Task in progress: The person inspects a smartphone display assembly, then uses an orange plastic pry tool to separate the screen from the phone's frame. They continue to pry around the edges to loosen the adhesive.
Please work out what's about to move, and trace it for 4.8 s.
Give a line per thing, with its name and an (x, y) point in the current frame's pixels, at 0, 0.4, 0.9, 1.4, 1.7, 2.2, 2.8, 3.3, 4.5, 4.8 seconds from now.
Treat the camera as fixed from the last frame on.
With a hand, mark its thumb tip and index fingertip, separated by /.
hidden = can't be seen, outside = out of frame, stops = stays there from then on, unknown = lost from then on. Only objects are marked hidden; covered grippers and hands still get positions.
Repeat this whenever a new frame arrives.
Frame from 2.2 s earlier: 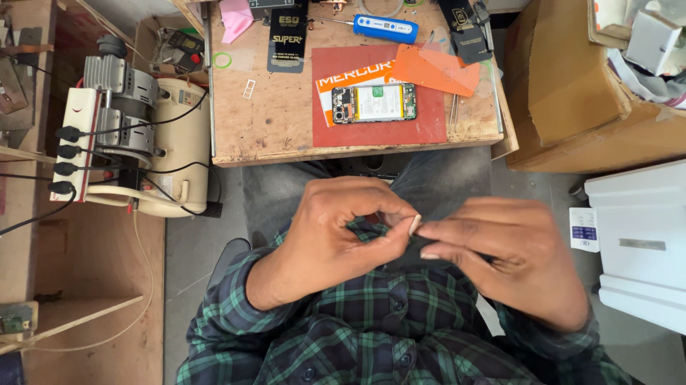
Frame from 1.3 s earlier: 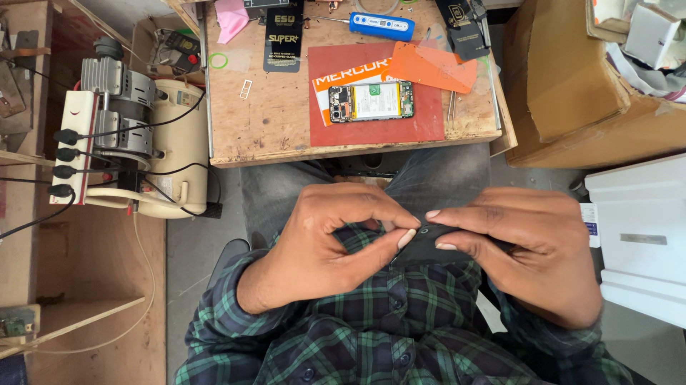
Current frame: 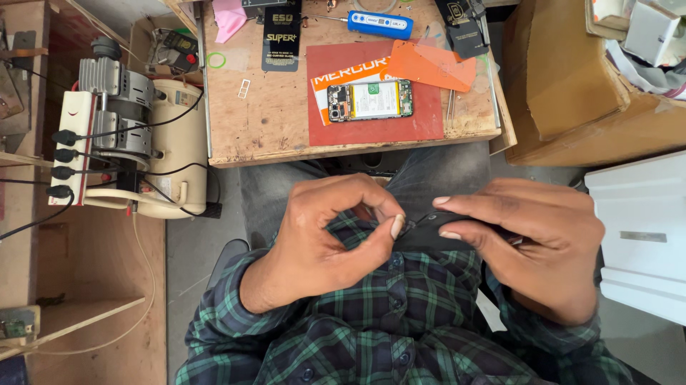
black smartphone display panel: (445, 233) (445, 236) (445, 235) (456, 222) (464, 184) (386, 121) (214, 88) (206, 21) outside outside
left hand: (395, 224)/(394, 216) (398, 235)/(405, 225) (399, 234)/(402, 226) (339, 217)/(339, 215) (363, 203)/(349, 217) (398, 182)/(337, 93) (179, 123)/(253, 49) (219, 45)/(213, 19) outside outside
right hand: (447, 225)/(449, 194) (448, 226)/(449, 195) (449, 228)/(448, 196) (466, 207)/(477, 176) (484, 159)/(505, 141) (407, 112)/(424, 115) (402, 100)/(386, 94) (403, 118)/(394, 107) (397, 127)/(393, 113) (398, 128)/(394, 115)

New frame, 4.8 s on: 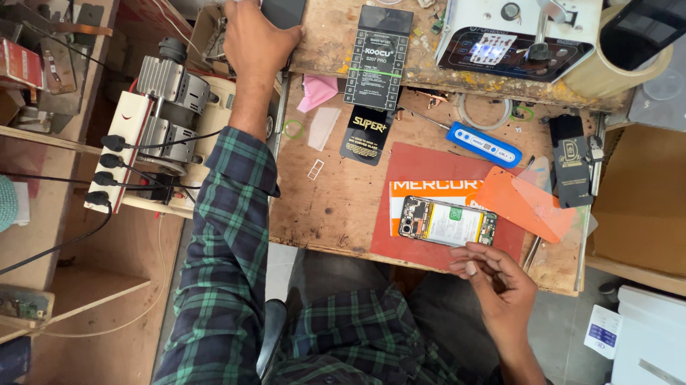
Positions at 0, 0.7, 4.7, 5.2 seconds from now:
black smartphone display panel: (281, 11) (280, 15) (280, 54) (280, 54)
black tablet with red patterned back: hidden hidden (599, 79) (335, 219)
left hand: (299, 30)/outside (297, 29)/outside (514, 103)/(492, 63) (304, 252)/(371, 192)

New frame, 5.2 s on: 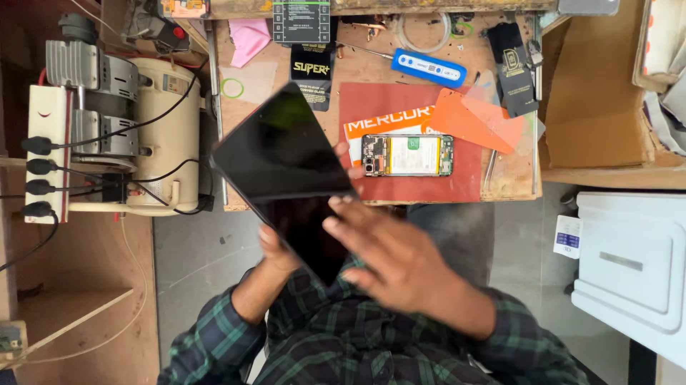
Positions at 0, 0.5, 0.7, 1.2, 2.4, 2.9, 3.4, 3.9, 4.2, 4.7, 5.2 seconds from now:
black tablet with red patterned back: (287, 180) (291, 204) (293, 206) (279, 197) (301, 190) (314, 192) (316, 203) (353, 249) (375, 268) (378, 271) (378, 273)
opened phone with exposed battery: (407, 155) (407, 155) (400, 174) (368, 141) (324, 110) stops
orange plastic pry sheet: (477, 122) (477, 122) (477, 122) (477, 122) (483, 144) (484, 136) (448, 165) (553, 141) (559, 188) (556, 265) (526, 289)
left hand: (258, 221)/(323, 142) (216, 208)/(327, 168) (219, 208)/(330, 170) (219, 210)/(307, 151) (248, 202)/(286, 177) (267, 209)/(299, 183) (267, 231)/(299, 193) (300, 236)/(330, 231) (327, 248)/(353, 258) (328, 254)/(356, 265) (332, 255)/(356, 264)
right hand: (349, 251)/(343, 206) (397, 187)/(401, 144) (397, 193)/(395, 148) (367, 168)/(375, 124) (456, 166)/(468, 124) (508, 128)/(510, 121) (447, 160)/(457, 153) (463, 192)/(475, 182) (454, 220)/(466, 209) (458, 227)/(467, 220) (467, 243)/(467, 221)

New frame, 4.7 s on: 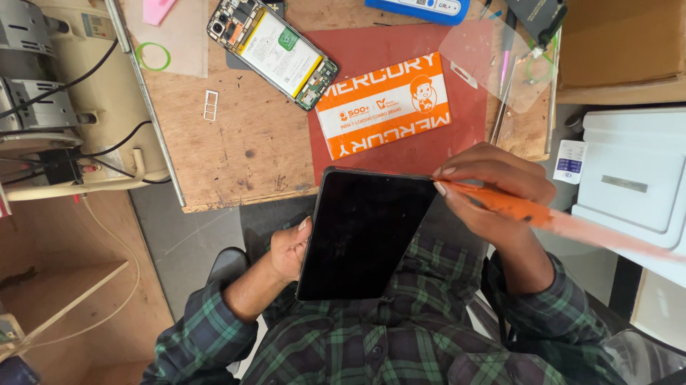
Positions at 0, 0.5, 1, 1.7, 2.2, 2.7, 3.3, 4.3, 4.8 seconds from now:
black tablet with red patterned back: (361, 233) (362, 235) (361, 234) (359, 237) (356, 241) (362, 237) (416, 117) (418, 128) (415, 133)
orange plastic pry sheet: (557, 222) (518, 260) (521, 238) (528, 214) (516, 170) (479, 110) outside outside outside
left hand: (306, 220)/(337, 229) (310, 221)/(337, 228) (310, 220)/(339, 229) (308, 224)/(338, 222) (301, 233)/(330, 231) (319, 238)/(341, 222) (367, 124)/(364, 91) (479, 166)/(457, 150) (479, 159)/(461, 158)
right hand: (441, 181)/(451, 172) (450, 201)/(449, 175) (445, 193)/(450, 176) (434, 182)/(445, 172) (426, 185)/(439, 172) (442, 194)/(444, 175) (519, 124)/(538, 103) (518, 142)/(544, 112) (511, 152)/(532, 129)

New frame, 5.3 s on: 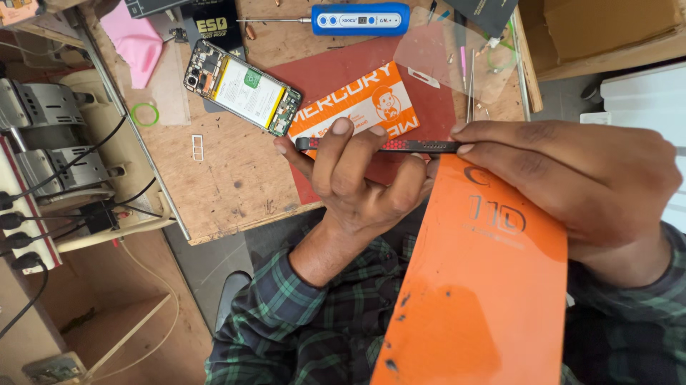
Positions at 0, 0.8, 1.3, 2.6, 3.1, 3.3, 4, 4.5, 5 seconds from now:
black tablet with red patterned back: (377, 145) (372, 160) (373, 162) (383, 162) (391, 165) stops
orange plastic pry sheet: (482, 283) (538, 64) (569, 65) (646, 108) (646, 109) (644, 111) (641, 276) (632, 272) (633, 266)
left hand: (426, 152)/(411, 166) (436, 158)/(417, 174) (433, 159)/(420, 177) (452, 160)/(443, 187) (457, 164)/(451, 196) (459, 169)/(457, 196) (447, 159)/(456, 184) (437, 162)/(443, 192) (432, 170)/(440, 199)
right hand: (464, 182)/(481, 140) (477, 163)/(488, 131) (482, 166)/(489, 133) (488, 173)/(491, 153) (494, 183)/(498, 171) (495, 183)/(499, 174) (491, 210)/(490, 195) (500, 197)/(501, 177) (522, 201)/(517, 180)

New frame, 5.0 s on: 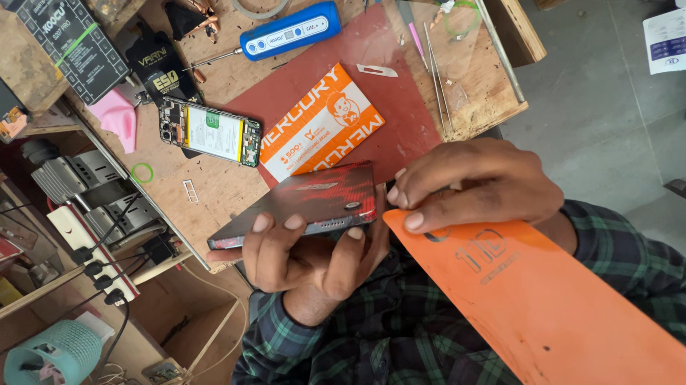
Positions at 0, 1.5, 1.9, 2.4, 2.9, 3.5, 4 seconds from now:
orange plastic pry sheet: (536, 310) (545, 298) (539, 265) (520, 311) (468, 318) (459, 319) (465, 321)
left hand: (367, 191)/(353, 236) (380, 219)/(367, 250) (374, 216)/(372, 248) (372, 189)/(371, 246) (378, 184)/(369, 238) (375, 210)/(371, 239) (379, 184)/(375, 243)
right hand: (421, 237)/(409, 216) (414, 248)/(397, 234) (416, 243)/(400, 226) (429, 242)/(429, 219) (408, 245)/(410, 230) (407, 248)/(412, 239) (407, 252)/(409, 245)

